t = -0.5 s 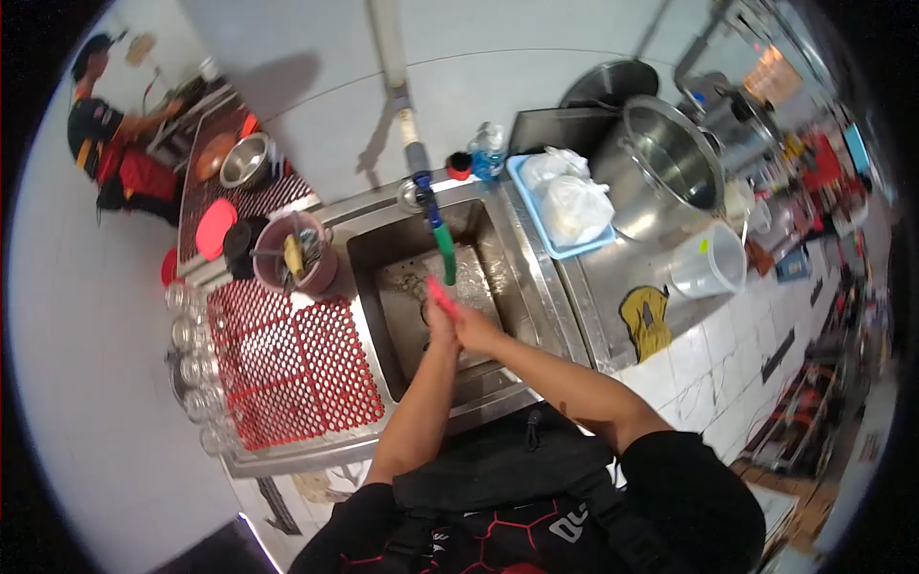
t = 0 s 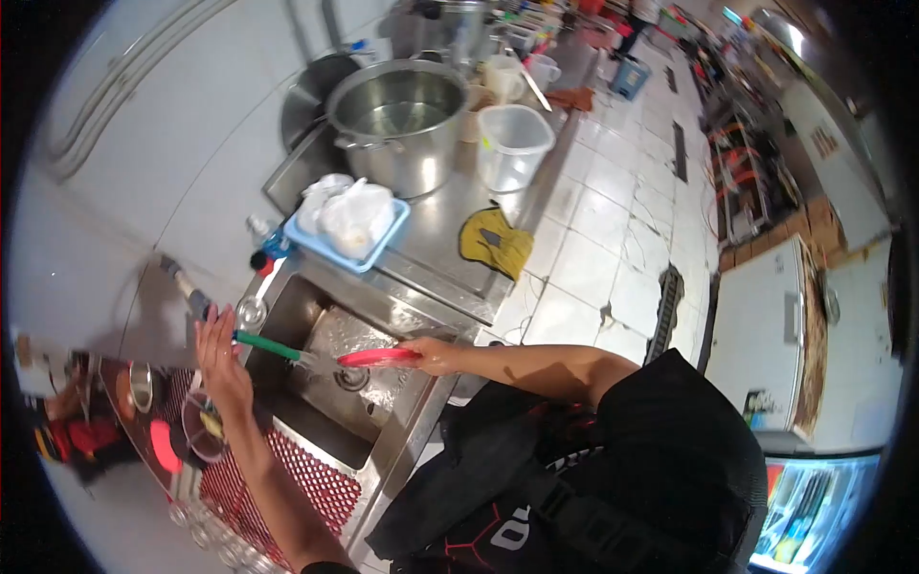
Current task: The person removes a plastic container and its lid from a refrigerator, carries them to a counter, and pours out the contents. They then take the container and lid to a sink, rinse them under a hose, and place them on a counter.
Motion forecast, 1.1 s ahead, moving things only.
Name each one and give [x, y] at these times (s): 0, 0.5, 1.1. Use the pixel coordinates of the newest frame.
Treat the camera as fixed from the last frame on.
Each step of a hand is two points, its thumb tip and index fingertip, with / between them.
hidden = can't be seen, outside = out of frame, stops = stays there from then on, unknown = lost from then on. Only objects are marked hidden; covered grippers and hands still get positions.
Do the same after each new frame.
red plastic lid: [378, 357] [439, 299] [692, 326]
clear plastic container: [513, 148] [513, 148] [574, 145]
left hand: [236, 342]/[232, 313] [353, 228]/[346, 200] [590, 154]/[583, 145]
right hand: [400, 367]/[390, 362] [462, 324]/[455, 319] [697, 335]/[693, 334]

